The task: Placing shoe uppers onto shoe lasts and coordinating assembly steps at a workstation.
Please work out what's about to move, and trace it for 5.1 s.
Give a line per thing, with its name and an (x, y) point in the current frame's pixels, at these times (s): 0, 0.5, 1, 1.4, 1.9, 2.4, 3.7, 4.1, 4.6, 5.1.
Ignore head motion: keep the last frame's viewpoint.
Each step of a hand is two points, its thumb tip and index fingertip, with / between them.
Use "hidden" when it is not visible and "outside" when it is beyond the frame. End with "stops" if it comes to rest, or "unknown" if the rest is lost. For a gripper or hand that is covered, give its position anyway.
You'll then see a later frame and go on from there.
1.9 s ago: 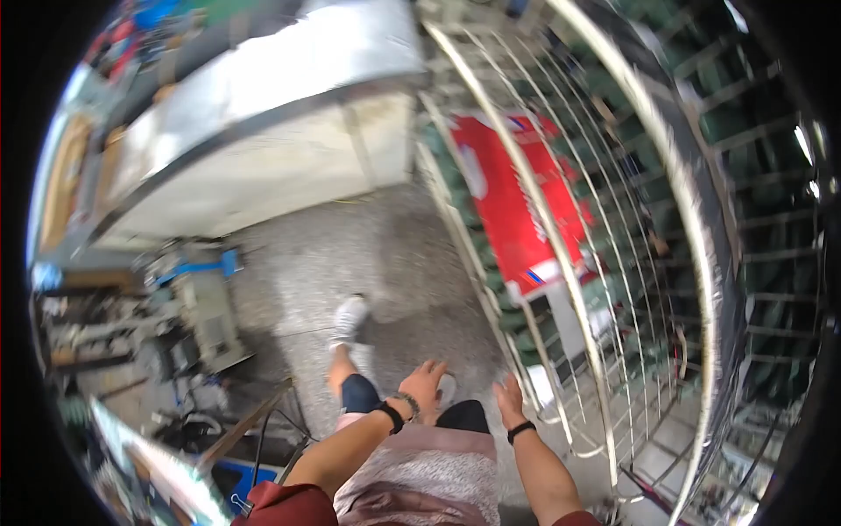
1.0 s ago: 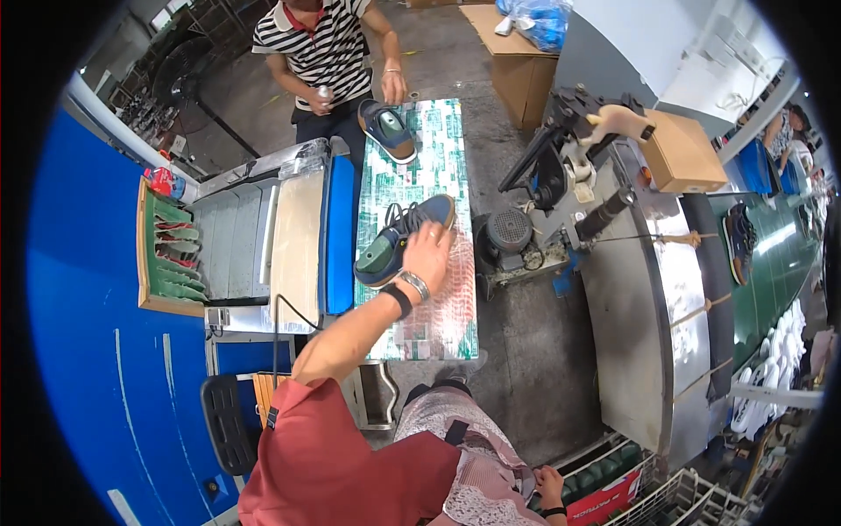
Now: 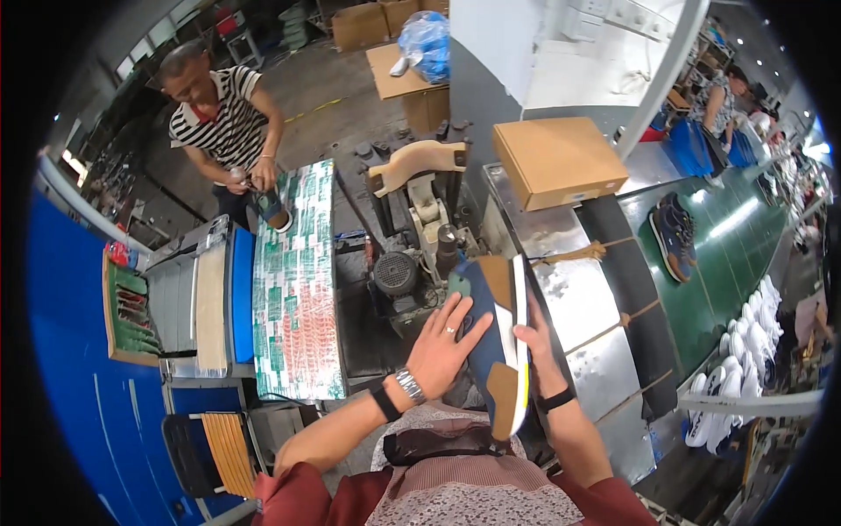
navy and brown sneaker: (497, 339) (480, 257) (474, 259) (464, 268) (479, 291) (415, 373) (600, 303) stops
navy and brown sneaker: (271, 206) (271, 206) (271, 206) (271, 206) (271, 206) (271, 206) (271, 206) (271, 206) (271, 206) (286, 300)
green shoe last: (459, 281) (438, 219) hidden hidden hidden (441, 272) (630, 373) (627, 379) (623, 387) (623, 387)
green shoe last: (268, 203) (268, 203) (268, 203) (268, 203) (268, 203) (268, 203) (268, 203) (268, 203) (268, 203) (328, 229)
left hand: (461, 355)/(493, 320) (466, 294)/(449, 235) (455, 288)/(439, 252) (427, 253)/(456, 255) (435, 281)/(465, 287) (368, 374)/(371, 351) (561, 343)/(570, 323) (420, 381)/(414, 375) (381, 340)/(377, 327) (288, 314)/(275, 304)
right hand: (517, 327)/(516, 294) (481, 244)/(511, 190) (453, 257)/(481, 189) (450, 266)/(489, 201) (464, 297)/(524, 236) (462, 254)/(438, 255) (619, 388)/(638, 388) (605, 383)/(626, 378) (564, 396)/(579, 381) (546, 436)/(567, 424)

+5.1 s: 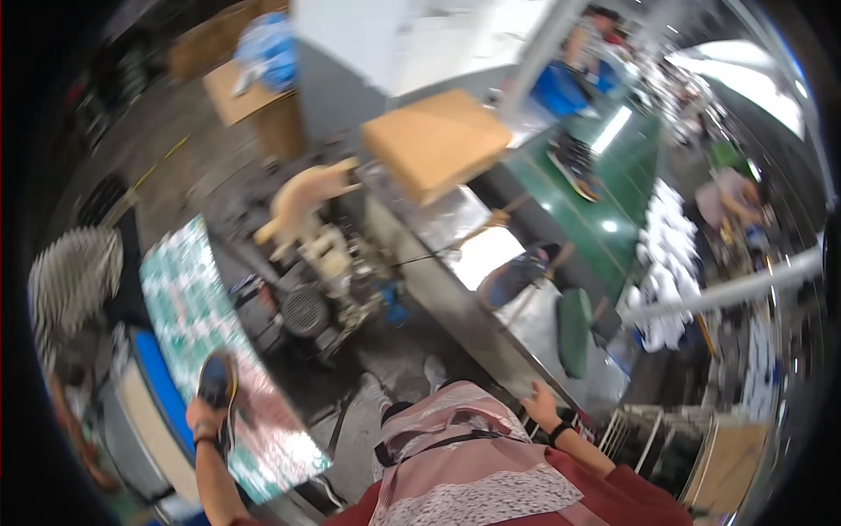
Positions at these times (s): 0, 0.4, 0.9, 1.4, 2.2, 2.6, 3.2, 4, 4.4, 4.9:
navy and brown sneaker: (516, 276) (516, 276) (516, 276) (516, 276) (516, 276) (516, 276) (516, 276) (516, 276) (535, 260) (512, 224)
navy and brown sneaker: (217, 392) (377, 390) (469, 337) (415, 281) (414, 276) (423, 277) (429, 369) (534, 309) (547, 294) (543, 209)
green shoe last: (213, 306) (287, 310) (401, 311) (357, 260) hidden hidden (366, 277) (623, 286) (594, 332) (577, 339)
left hand: (229, 409)/(210, 404) (375, 432)/(348, 394) (452, 359)/(467, 328) (412, 332)/(380, 291) (377, 292)/(409, 268) (387, 293)/(418, 270) (405, 390)/(418, 370) (519, 324)/(500, 295) (531, 294)/(544, 276) (535, 185)/(535, 182)
right hand: (522, 401)/(535, 383) (469, 356)/(462, 358) (468, 300)/(446, 289) (403, 281)/(389, 221) (393, 286)/(383, 220) (404, 295)/(400, 224) (414, 292)/(394, 291) (600, 313)/(621, 289) (579, 334)/(592, 324) (548, 331)/(560, 314)

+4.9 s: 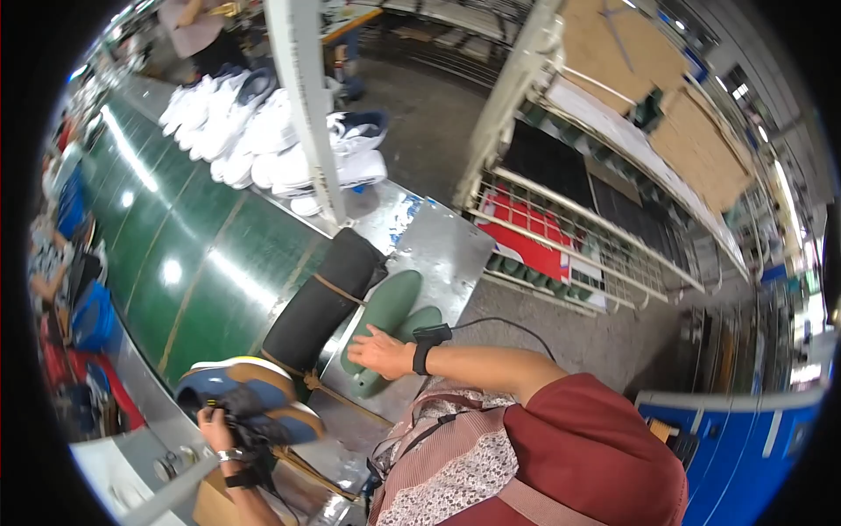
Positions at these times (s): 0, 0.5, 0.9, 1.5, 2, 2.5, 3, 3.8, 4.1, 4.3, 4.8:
navy and brown sneaker: (273, 423) (163, 323) stops
navy and brown sneaker: (236, 388) (194, 329) stops
green shoe last: (415, 331) (416, 352) (436, 351) (592, 351) (603, 318) hidden hidden hidden hidden hidden hidden
green shoe last: (382, 322) (380, 326) (398, 332) (593, 334) (594, 311) hidden hidden hidden hidden hidden hidden
white sneaker with gum sole: outside outside outside outside outside outside outside (547, 512) outside outside outside
left hand: (218, 409)/(214, 406) (315, 345)/(311, 341) (397, 357)/(391, 347) (588, 346)/(583, 322) (590, 319)/(590, 299) (576, 315)/(581, 306) (589, 340)/(591, 340) (584, 449)/(583, 449) outside outside outside
right hand: (383, 371)/(357, 358) (404, 378)/(430, 348) (430, 384)/(447, 353) (596, 363)/(589, 359) (600, 322)/(607, 319) (590, 307)/(595, 308) (573, 504)/(571, 512) (555, 520)/outside outside outside outside

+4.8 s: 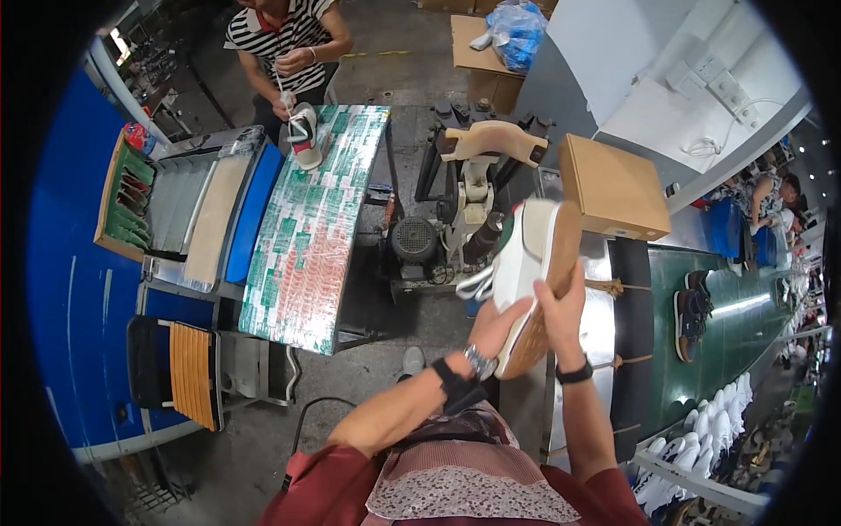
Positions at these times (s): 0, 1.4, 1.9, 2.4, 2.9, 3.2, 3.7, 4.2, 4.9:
white sneaker with gum sole: (532, 283) (524, 255) (469, 370) (480, 338) (610, 298) (599, 302) stops
white sneaker with gum sole: (304, 137) (304, 137) (304, 137) (304, 137) (304, 137) (304, 137) (304, 137) (313, 260) (539, 304)
green shoe last: (507, 226) hidden (506, 250) (614, 318) (599, 394) (599, 384) (599, 396) stops
green shoe last: (301, 129) (301, 129) (301, 129) (301, 129) (301, 129) (301, 129) (301, 129) (379, 168) (510, 246)
left hand: (524, 302)/(525, 297) (525, 269)/(534, 280) (418, 379)/(424, 344) (443, 358)/(418, 327) (558, 342)/(575, 323) (464, 348)/(460, 327) (319, 259)/(320, 236) (302, 282)/(290, 248) (513, 315)/(537, 273)
right hand: (536, 282)/(566, 256) (535, 259)/(570, 226) (527, 248)/(484, 242) (600, 309)/(564, 296) (591, 395)/(606, 394) (592, 392)/(609, 396) (563, 392)/(577, 386) (524, 424)/(540, 425) (561, 292)/(573, 260)

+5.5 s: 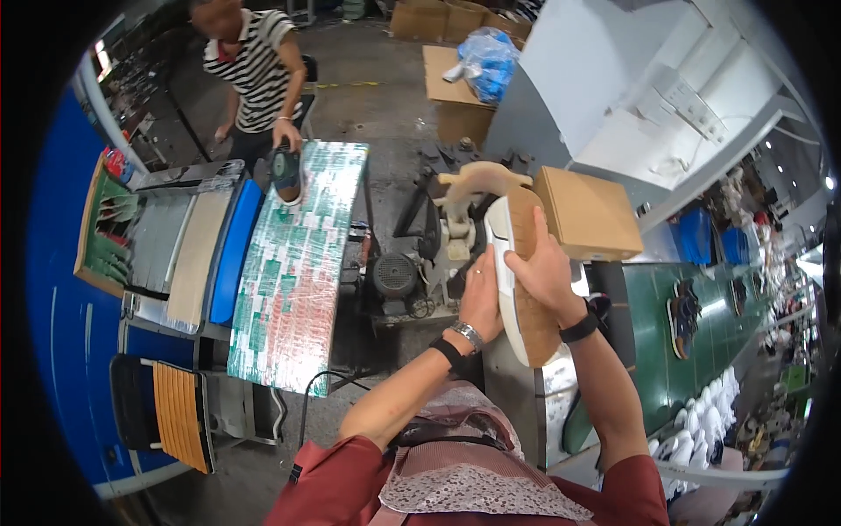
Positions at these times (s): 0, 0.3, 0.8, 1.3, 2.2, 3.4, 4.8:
white sneaker with gum sole: (598, 309) (598, 309) (598, 309) (598, 309) (598, 309) (622, 321) (690, 355)
white sneaker with gum sole: (523, 276) (516, 280) (507, 290) (518, 290) (460, 406) (638, 345) (672, 365)
green shoe last: (578, 423) (578, 423) (578, 423) (578, 423) (578, 423) (578, 423) (542, 454)
green shoe last: hidden hidden hidden hidden (443, 274) (583, 427) (561, 426)
left hand: (514, 297)/(489, 246) (511, 305)/(481, 255) (478, 288)/(500, 286) (467, 281)/(493, 269) (397, 400)/(398, 388) (602, 326)/(599, 309) (558, 429)/(539, 430)
right hand: (510, 259)/(543, 211) (507, 265)/(536, 212) (491, 289)/(526, 230) (489, 297)/(536, 244) (519, 322)/(520, 265) (581, 393)/(608, 395) (544, 448)/(527, 452)

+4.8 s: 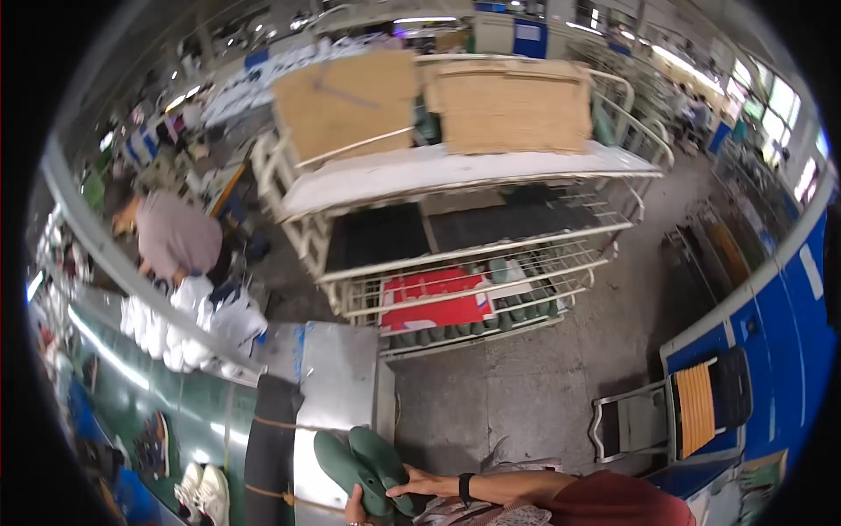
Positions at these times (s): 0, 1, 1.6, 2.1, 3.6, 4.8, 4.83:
green shoe last: (381, 467) (668, 310) (664, 248) (627, 189) (444, 39) hidden hidden
green shoe last: (346, 471) (534, 372) hidden hidden (466, 34) hidden hidden
left hand: (357, 483)/(374, 479) (537, 386)/(516, 390) (618, 329)/(608, 339) (607, 261)/(601, 269) (477, 49)/(482, 38) (563, 163)/(568, 168) (567, 163)/(571, 168)
right hand: (390, 494)/(393, 465) (670, 313)/(666, 319) (669, 243)/(662, 251) (630, 186)/(627, 197) (438, 38)/(436, 46) (487, 105)/(479, 114) (488, 106)/(485, 116)

